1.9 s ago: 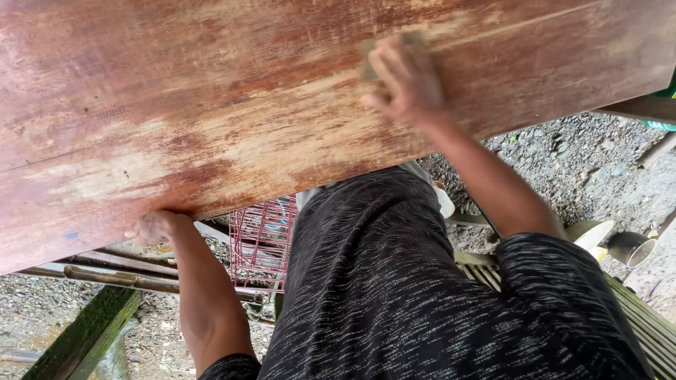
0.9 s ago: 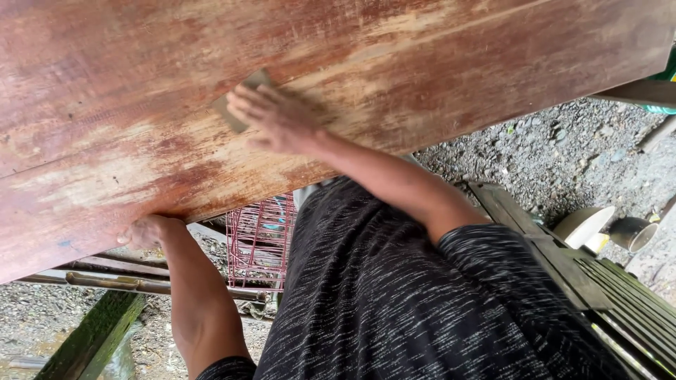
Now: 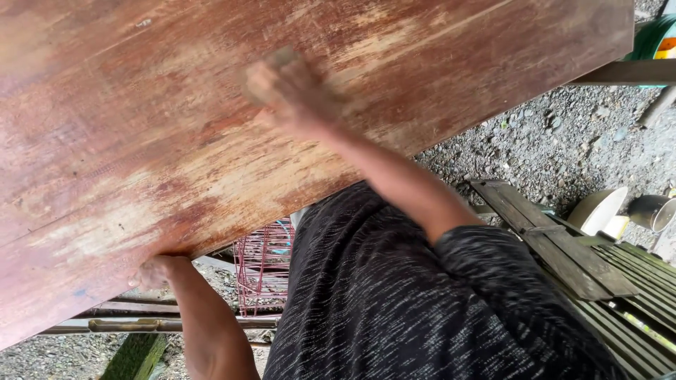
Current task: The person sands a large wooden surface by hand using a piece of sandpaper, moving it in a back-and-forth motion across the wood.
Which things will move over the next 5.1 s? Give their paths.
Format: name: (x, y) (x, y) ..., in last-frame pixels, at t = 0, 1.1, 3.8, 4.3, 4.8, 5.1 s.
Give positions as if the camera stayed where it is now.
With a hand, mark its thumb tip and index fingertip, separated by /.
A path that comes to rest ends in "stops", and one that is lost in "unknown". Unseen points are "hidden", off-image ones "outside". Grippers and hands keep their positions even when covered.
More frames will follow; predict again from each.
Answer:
brown folded sandpaper piece: (275, 76) hidden outside (156, 73) (184, 104) (200, 122)
left hand: (156, 270)/(135, 278) (155, 276)/(139, 275) (179, 255)/(137, 270) (171, 259)/(133, 269) (181, 261)/(140, 271) (175, 266)/(143, 272)

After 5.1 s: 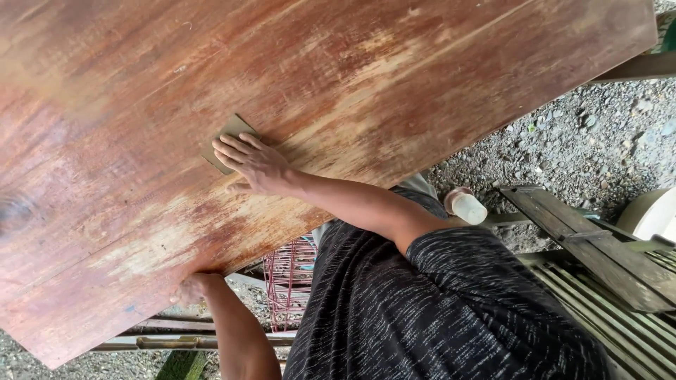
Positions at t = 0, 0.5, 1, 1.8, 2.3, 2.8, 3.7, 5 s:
brown folded sandpaper piece: (232, 144) (384, 48) (419, 37) (457, 35) (250, 135) (290, 103) (225, 147) (352, 34)
left hand: (211, 278)/(183, 284) (199, 286)/(177, 286) (192, 290)/(175, 287) (203, 287)/(177, 286) (200, 284)/(172, 288) (169, 303)/(178, 297) (169, 300)/(179, 299) (381, 63)/(365, 33)
right hand: (227, 183)/(217, 146) (345, 68)/(362, 49) (385, 56)/(388, 36) (415, 33)/(432, 15) (247, 160)/(241, 144) (276, 110)/(284, 111) (222, 155)/(210, 131) (529, 46)/(562, 52)

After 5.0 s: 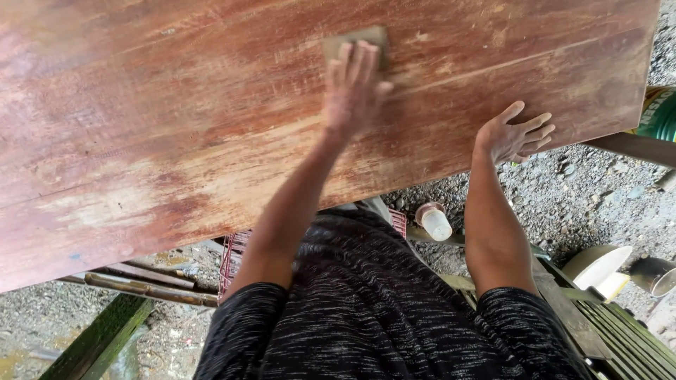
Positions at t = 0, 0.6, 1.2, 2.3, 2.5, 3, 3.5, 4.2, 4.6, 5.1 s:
brown folded sandpaper piece: (356, 51) (409, 35) outside (252, 12) (216, 29) (277, 47) (407, 30) (320, 18) (308, 48) (554, 190)
left hand: (378, 86)/(369, 53) (426, 67)/(419, 29) (385, 31)/outside (291, 42)/(265, 5) (272, 47)/(238, 19) (312, 66)/(293, 38) (427, 67)/(419, 25) (351, 40)/(334, 7) (269, 130)/(240, 122) (273, 145)/(248, 164)
right hand: (523, 104)/(552, 117) (521, 106)/(550, 118) (519, 105)/(548, 119) (522, 107)/(551, 120) (522, 108)/(550, 122) (533, 124)/(561, 142) (524, 107)/(553, 121) (521, 110)/(551, 122) (326, 70)/(308, 44) (514, 195)/(546, 174)

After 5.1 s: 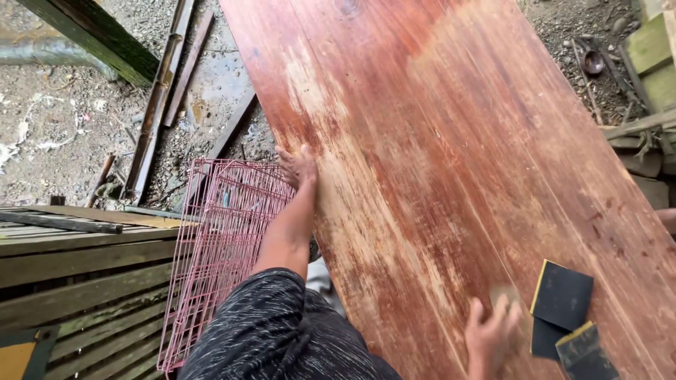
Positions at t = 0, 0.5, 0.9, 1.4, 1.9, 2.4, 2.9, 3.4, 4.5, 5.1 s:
brown folded sandpaper piece: (504, 306) (443, 209) (514, 334) (474, 186) (426, 93) (494, 117) (354, 45) (480, 93) (380, 62) (362, 73)
left hand: (305, 145)/(274, 146) (316, 149)/(288, 149) (325, 152)/(296, 152) (278, 129)/(252, 141) (205, 162)/(197, 187) (204, 163)/(187, 191) (211, 167)/(195, 193) (211, 164)/(193, 190) (206, 162)/(190, 189) (214, 164)/(195, 186)
right hand: (471, 295)/(503, 290) (417, 207)/(443, 199) (480, 311)/(510, 321) (445, 190)/(470, 181) (377, 110)/(402, 94) (434, 118)/(454, 112) (330, 70)/(356, 41) (435, 98)/(452, 97) (347, 79)/(363, 63) (322, 96)/(342, 75)

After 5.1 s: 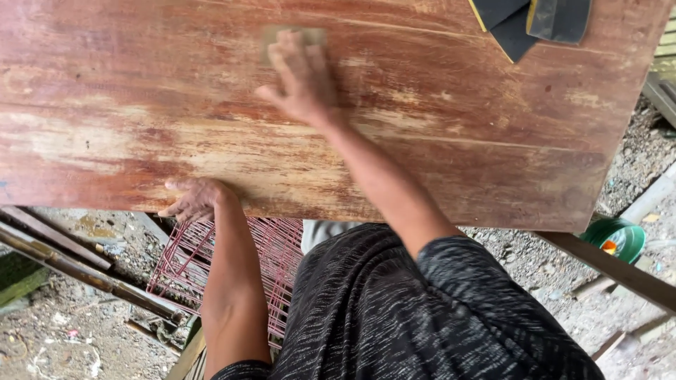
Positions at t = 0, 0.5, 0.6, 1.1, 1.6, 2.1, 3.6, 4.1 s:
brown folded sandpaper piece: (294, 46) (490, 86) (457, 76) (379, 66) (338, 97) (444, 117) (292, 104) (420, 129)
left hand: (174, 186)/(162, 214) (178, 202)/(164, 212) (198, 218)/(172, 194) (175, 198)/(159, 211) (173, 188)/(164, 219) (171, 189)/(161, 220) (173, 187)/(163, 218) (171, 188)/(158, 221)
right hand: (256, 85)/(272, 54) (451, 92)/(480, 75) (414, 80)/(445, 61) (350, 94)/(360, 59) (316, 134)/(322, 111) (422, 139)/(425, 116) (277, 108)/(281, 85) (401, 131)/(421, 102)

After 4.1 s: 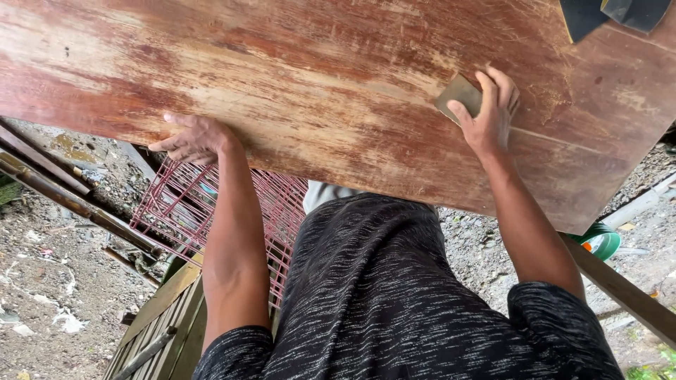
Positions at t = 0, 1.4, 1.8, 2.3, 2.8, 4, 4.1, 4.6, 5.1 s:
brown folded sandpaper piece: (466, 102) (301, 31) (532, 101) (305, 9) (488, 86) (340, 36) (332, 45) (481, 97) (527, 138)
left hand: (166, 118)/(148, 152) (165, 120)/(158, 151) (151, 116)/(147, 147) (139, 114)/(140, 146) (140, 117)/(132, 153) (168, 109)/(154, 143) (174, 117)/(155, 147) (180, 165)/(152, 155) (186, 165)/(158, 160)
right hand: (445, 101)/(475, 71) (280, 65)/(288, 21) (501, 108)/(525, 89) (276, 44)/outside (458, 107)/(478, 77) (311, 76)/(329, 34) (306, 81)/(324, 36) (445, 112)/(451, 105) (495, 135)/(510, 126)

